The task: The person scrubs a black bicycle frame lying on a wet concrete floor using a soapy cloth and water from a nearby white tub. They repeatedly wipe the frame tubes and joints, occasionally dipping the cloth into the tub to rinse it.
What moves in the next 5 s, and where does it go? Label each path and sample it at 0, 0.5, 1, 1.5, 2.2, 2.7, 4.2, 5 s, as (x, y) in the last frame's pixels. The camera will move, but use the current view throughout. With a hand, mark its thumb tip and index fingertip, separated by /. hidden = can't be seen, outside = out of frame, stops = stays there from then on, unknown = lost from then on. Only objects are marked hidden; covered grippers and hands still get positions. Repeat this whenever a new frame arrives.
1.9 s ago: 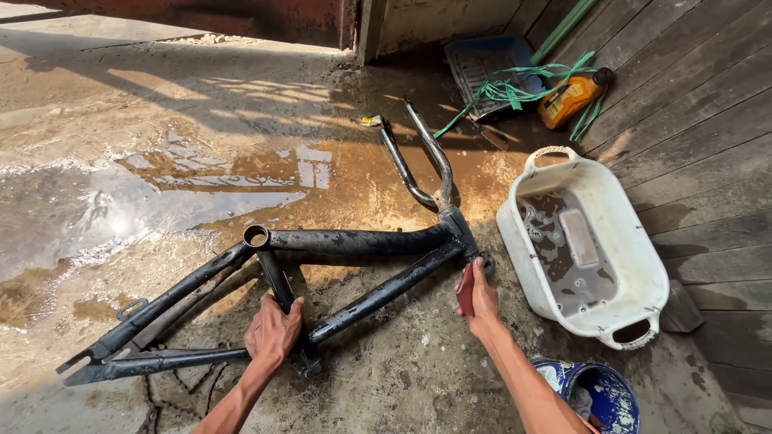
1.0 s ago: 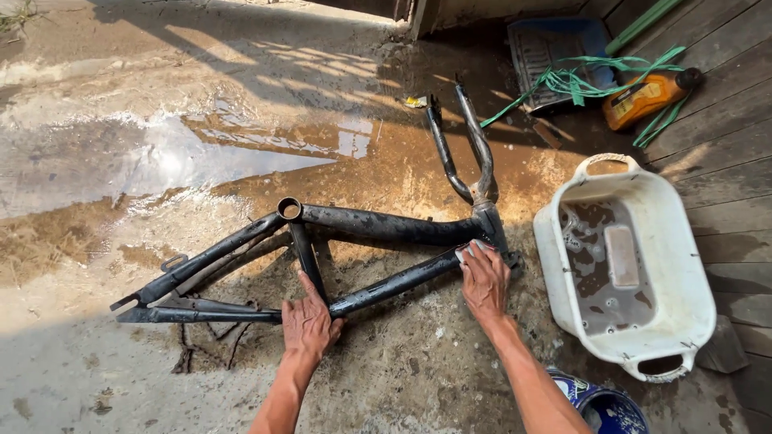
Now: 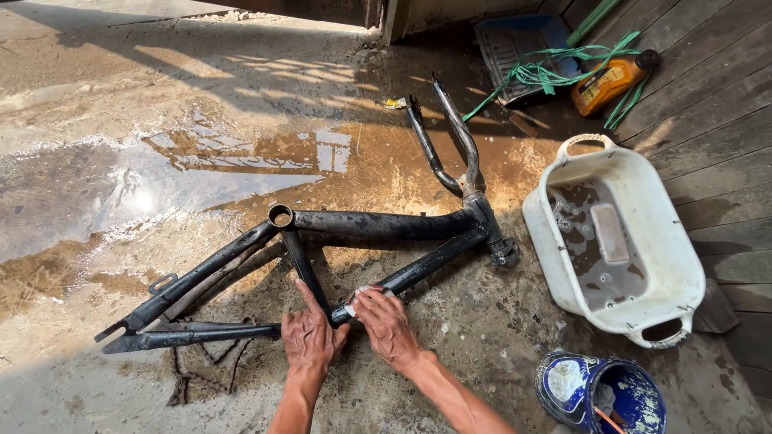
red and white sandpaper piece: (359, 301) (383, 288) (409, 267) (343, 303) (343, 310) (408, 269) (380, 291) (428, 258)
left hand: (348, 326)/(294, 280) (347, 329)/(293, 282) (347, 326)/(294, 282) (307, 280)/(298, 303) (312, 286)/(302, 310) (311, 291)/(301, 319) stops
right hand: (366, 317)/(354, 305) (387, 300)/(373, 292) (414, 277)/(403, 269) (350, 318)/(340, 300) (355, 322)/(345, 310) (419, 275)/(402, 271) (394, 299)/(375, 294) (425, 268)/(415, 260)

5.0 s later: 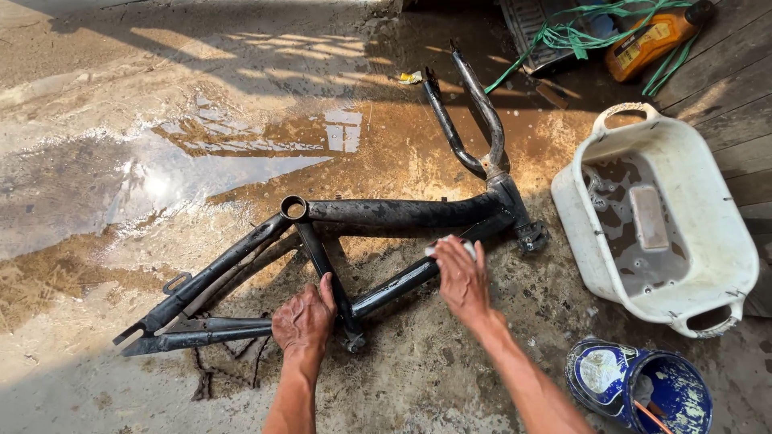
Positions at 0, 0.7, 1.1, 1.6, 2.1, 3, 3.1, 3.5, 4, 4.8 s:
red and white sandpaper piece: (444, 248) (475, 233) (485, 228) (496, 218) (493, 226) (492, 227) (409, 280) (499, 226) (427, 269) (467, 247)
right hand: (440, 258)/(429, 250) (481, 244)/(466, 233) (492, 238)/(480, 222) (497, 231)/(490, 220) (498, 238)/(489, 226) (496, 235)/(488, 224) (428, 284)/(412, 281) (504, 236)/(489, 224) (440, 272)/(423, 269) (467, 261)/(463, 245)

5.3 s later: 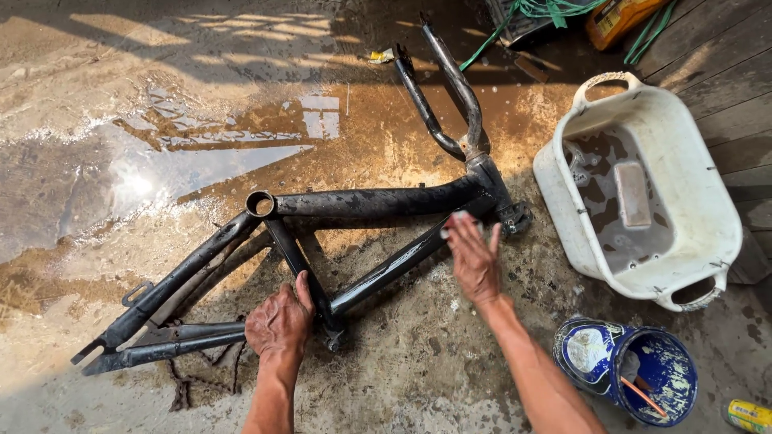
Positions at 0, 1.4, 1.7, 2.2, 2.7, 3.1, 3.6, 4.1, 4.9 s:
red and white sandpaper piece: (454, 224) (405, 259) (416, 254) (437, 235) (343, 299) (395, 259) (452, 220) (468, 214) (458, 283)
right hand: (455, 238)/(441, 225) (404, 272)/(395, 260) (428, 266)/(409, 257) (446, 250)/(430, 238) (351, 310)/(338, 305) (401, 266)/(387, 261) (456, 233)/(444, 219) (473, 226)/(462, 214) (460, 285)/(464, 270)

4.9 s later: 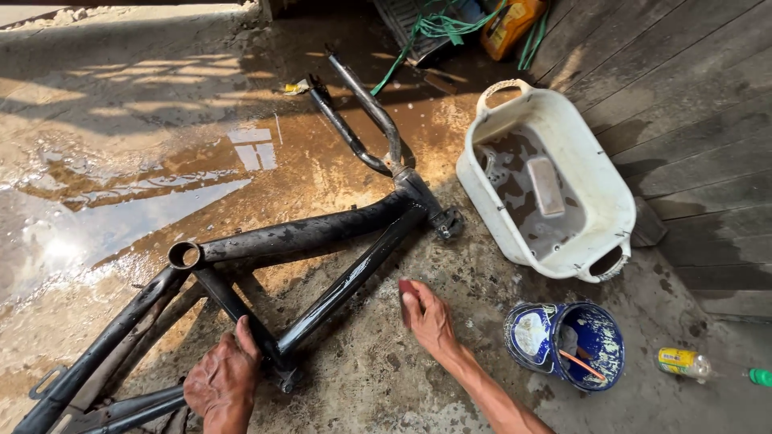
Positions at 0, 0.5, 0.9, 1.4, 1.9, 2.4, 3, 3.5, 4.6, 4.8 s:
red and white sandpaper piece: (405, 295) (382, 327) stops
grey soapy cloth: (568, 341) (562, 336) (559, 333) (564, 334) hidden hidden (590, 308) (401, 214) (344, 288) (280, 337)
left hand: (239, 324)/(239, 355) (236, 317)/(229, 353) (236, 317)/(230, 355) (240, 318)/(230, 351) (239, 314)/(229, 343) (238, 315)/(228, 342) (242, 323)/(240, 358) stops
right hand: (407, 296)/(409, 281) (574, 323)/(570, 327) (555, 342)/(565, 336) (562, 340)/(566, 315) (588, 343)/(601, 336) (545, 329)/(535, 312) (586, 312)/(579, 293) (399, 233)/(402, 205) (344, 285)/(341, 275) (275, 359)/(272, 327)

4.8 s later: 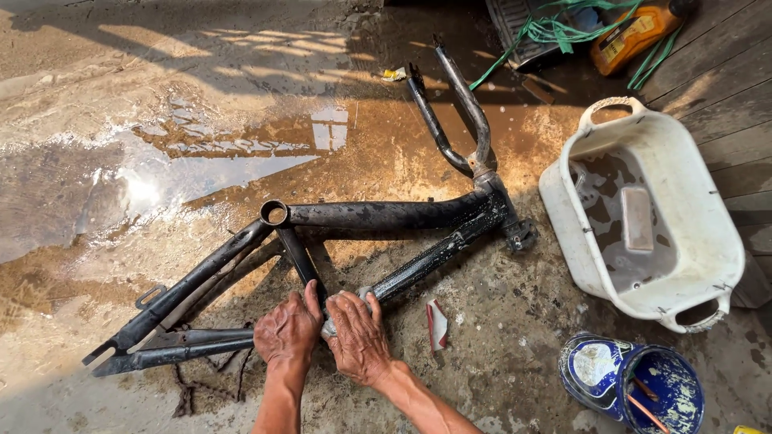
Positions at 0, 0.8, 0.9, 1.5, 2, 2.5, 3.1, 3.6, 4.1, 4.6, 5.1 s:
grey soapy cloth: (344, 310) (478, 219) (488, 203) (496, 187) (483, 186) (506, 178) (508, 193) (509, 234) (504, 238) (539, 230) (534, 270)
right hand: (331, 329)/(333, 299) (469, 224)/(483, 194) (481, 201)/(501, 174) (505, 174)/(511, 180) (478, 193)/(496, 163) (504, 182)/(518, 163) (510, 195)/(512, 198) (496, 252)/(496, 242) (512, 242)/(518, 210) (544, 236)/(554, 214) (540, 268)/(539, 257)

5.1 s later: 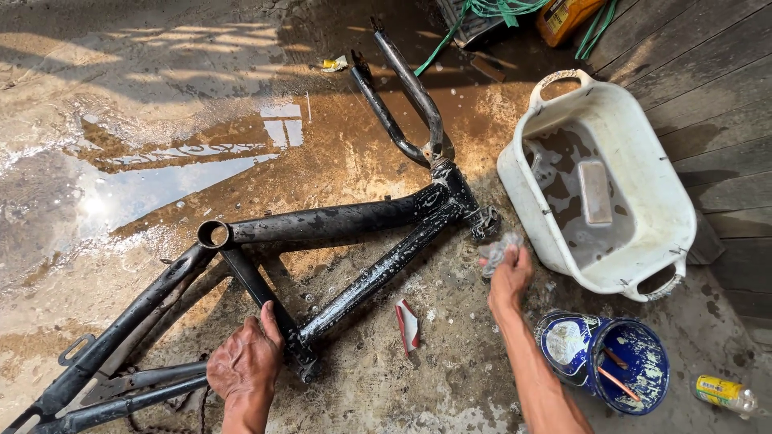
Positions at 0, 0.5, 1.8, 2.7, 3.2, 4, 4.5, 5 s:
red and white sandpaper piece: (408, 325) (408, 325) (427, 229) (415, 237) (417, 238) (419, 245) (437, 236) (379, 278)
grey soapy cloth: (499, 252) (463, 252) hidden hidden hidden hidden hidden hidden
right hand: (505, 250)/(503, 238) (479, 246)/(465, 237) (432, 242)/(428, 228) (441, 236)/(425, 226) (434, 238)/(419, 235) (428, 250)/(417, 245) (440, 248)/(431, 237) (388, 284)/(371, 285)

